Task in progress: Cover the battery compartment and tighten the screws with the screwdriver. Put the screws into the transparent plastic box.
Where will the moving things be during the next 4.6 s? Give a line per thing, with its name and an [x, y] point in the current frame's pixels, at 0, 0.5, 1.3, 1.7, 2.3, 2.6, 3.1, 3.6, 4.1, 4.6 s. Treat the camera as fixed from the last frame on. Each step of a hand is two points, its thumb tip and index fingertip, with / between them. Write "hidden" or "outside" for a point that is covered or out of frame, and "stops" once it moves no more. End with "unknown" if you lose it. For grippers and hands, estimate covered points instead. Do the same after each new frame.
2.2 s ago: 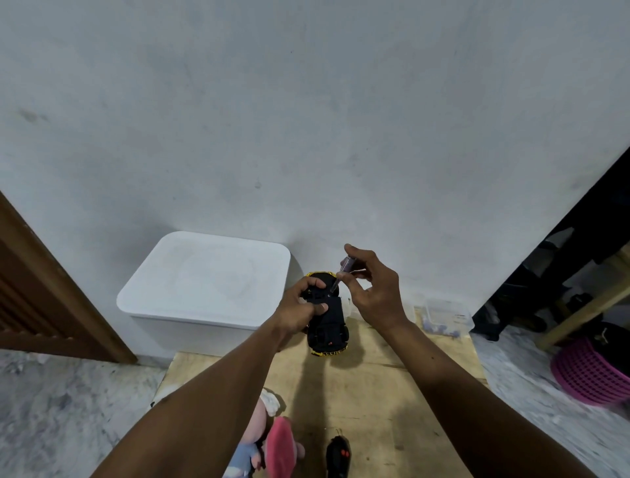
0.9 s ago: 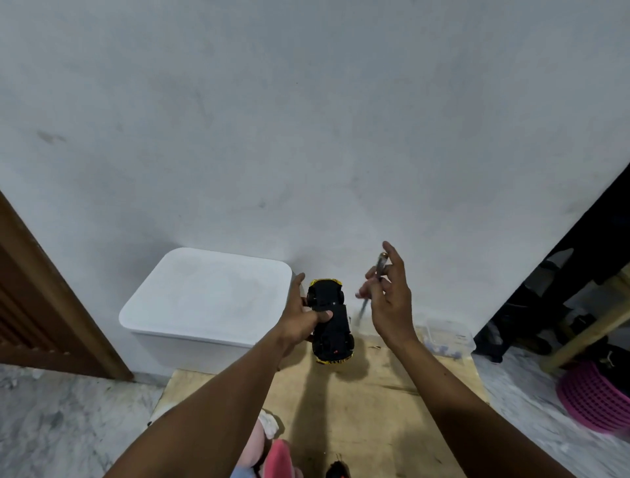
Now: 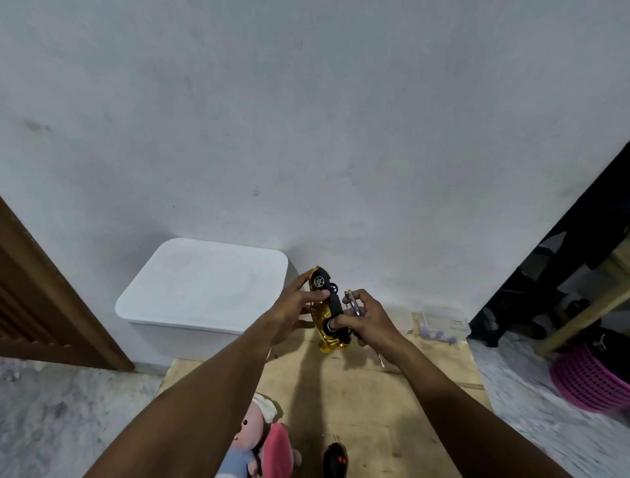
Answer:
gold toy car: [328, 310] [325, 332] [319, 383] [314, 372] stops
small screwdriver: [361, 321] [384, 338] [365, 332] [342, 316] [340, 322] [341, 323] [346, 311] hidden hidden hidden
transparent plastic box with lid: hidden [334, 298] [334, 298] [334, 298] [328, 284] [327, 285] [326, 284] [326, 279] [324, 296] [321, 298]
left hand: [328, 297]/[324, 272] [335, 328]/[317, 301] [342, 374]/[309, 346] [313, 328]/[310, 301] [303, 326]/[311, 298] [302, 313]/[313, 295] [305, 306]/[312, 299] [308, 298]/[313, 290] [307, 312]/[313, 303] [306, 324]/[310, 295]
right hand: [331, 323]/[343, 304] [371, 316]/[366, 311] [353, 323]/[350, 316] [336, 328]/[331, 311] [332, 322]/[328, 311] [339, 327]/[333, 315] [344, 318]/[340, 306] [320, 321]/[309, 315] [338, 320]/[330, 305] [331, 322]/[324, 308]

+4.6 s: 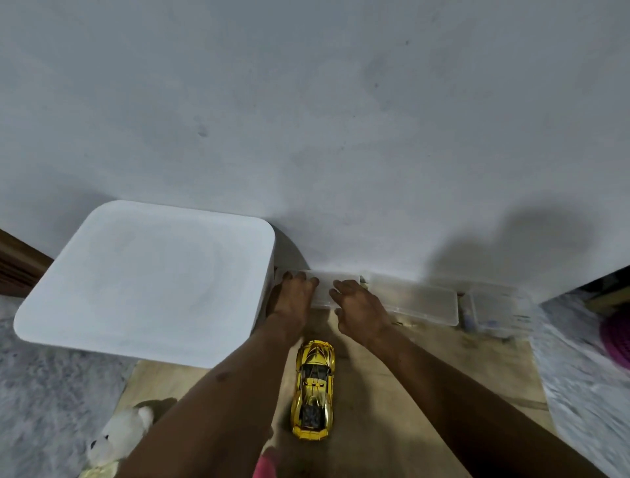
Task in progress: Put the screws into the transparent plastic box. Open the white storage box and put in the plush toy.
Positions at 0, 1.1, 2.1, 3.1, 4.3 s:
transparent plastic box with lid: [325, 289] [332, 326] stops
white storage box lid: [153, 280] [153, 280] [166, 286] [152, 287] [151, 282]
left hand: [305, 317]/[313, 275] [322, 260]/[310, 233] [45, 254]/[55, 261] [42, 250]/[54, 265] [45, 276]/[57, 270]
right hand: [339, 312]/[332, 291] [345, 282]/[348, 256] [226, 278]/[256, 277] [228, 266]/[256, 269] [213, 259]/[250, 259]

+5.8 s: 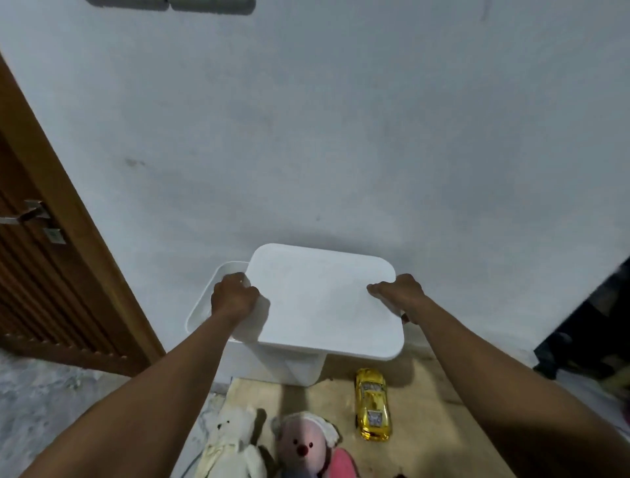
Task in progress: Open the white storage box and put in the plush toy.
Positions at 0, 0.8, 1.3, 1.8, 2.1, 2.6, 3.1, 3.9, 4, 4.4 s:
white storage box lid: [320, 301] [516, 433] [506, 445] [506, 438] stops
white teddy bear: [229, 450] [229, 450] [229, 450] [229, 450] [229, 450] [240, 468] [238, 469] [197, 391] [196, 352] [250, 294]
pink plush in blue dress: [304, 448] [304, 448] [304, 448] [304, 448] [304, 448] [291, 466] [283, 464] [257, 390] [250, 354] [283, 297]
left hand: [250, 289]/[250, 289] [456, 410]/[433, 407] [456, 424]/[426, 405] [355, 399]/[353, 396] [265, 421]/[244, 403] [247, 463]/[222, 440] [251, 462]/[223, 429] [205, 388]/[194, 341] [207, 343]/[189, 303] [255, 286]/[237, 266]
right hand: [369, 287]/[385, 291] [557, 413]/[571, 407] [540, 421]/[559, 404] [397, 404]/[399, 389] [289, 449]/[318, 410] [271, 457]/[290, 414] [256, 456]/[284, 415] [238, 389]/[262, 339] [235, 349]/[261, 302] [274, 291]/[290, 268]

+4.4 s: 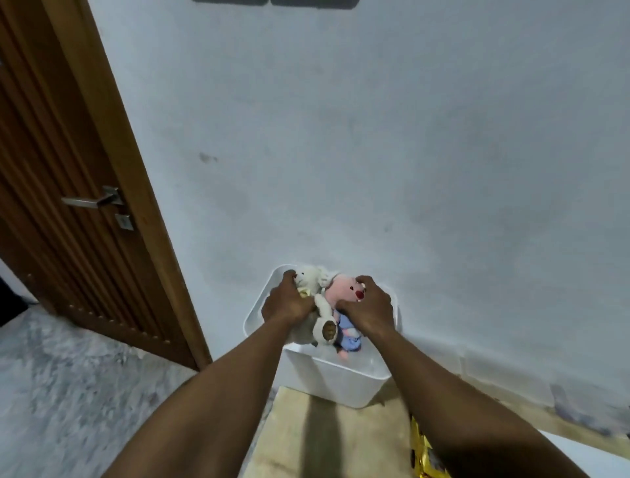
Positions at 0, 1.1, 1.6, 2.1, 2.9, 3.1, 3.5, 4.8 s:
white teddy bear: [314, 304] [306, 339] stops
pink plush in blue dress: [345, 310] [347, 344] stops
bright pink fish plush: outside outside outside outside [297, 314] [299, 303] [312, 325] [311, 324]
black remote control: outside outside outside outside [368, 329] [350, 316] [332, 322] [332, 326]
left hand: [318, 295]/[299, 272] [353, 347]/[351, 333] outside outside [311, 325]/[302, 298] [307, 305]/[303, 285] [313, 306]/[302, 290] [519, 476]/[515, 477]
right hand: [338, 303]/[354, 279] [391, 341]/[389, 331] outside outside [351, 331]/[366, 299] [337, 319]/[350, 291] [332, 306]/[349, 285] outside

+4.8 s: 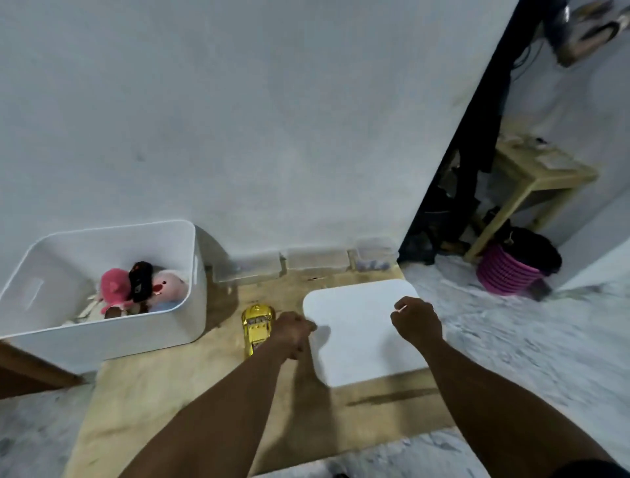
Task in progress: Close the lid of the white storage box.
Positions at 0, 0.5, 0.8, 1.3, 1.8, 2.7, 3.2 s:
white storage box lid: [366, 330] [381, 325] [383, 323] [344, 265] [101, 251] [69, 277] [90, 273]
left hand: [311, 328]/[311, 330] [328, 329]/[306, 336] [326, 330]/[314, 335] [266, 249]/[272, 255] [20, 246]/[31, 247] [1, 282]/[13, 287] [26, 244]/[37, 261]
right hand: [397, 315]/[394, 309] [418, 321]/[426, 316] [417, 314]/[428, 314] [403, 245]/[409, 263] [216, 220]/[224, 238] [189, 251]/[200, 253] [188, 226]/[207, 231]

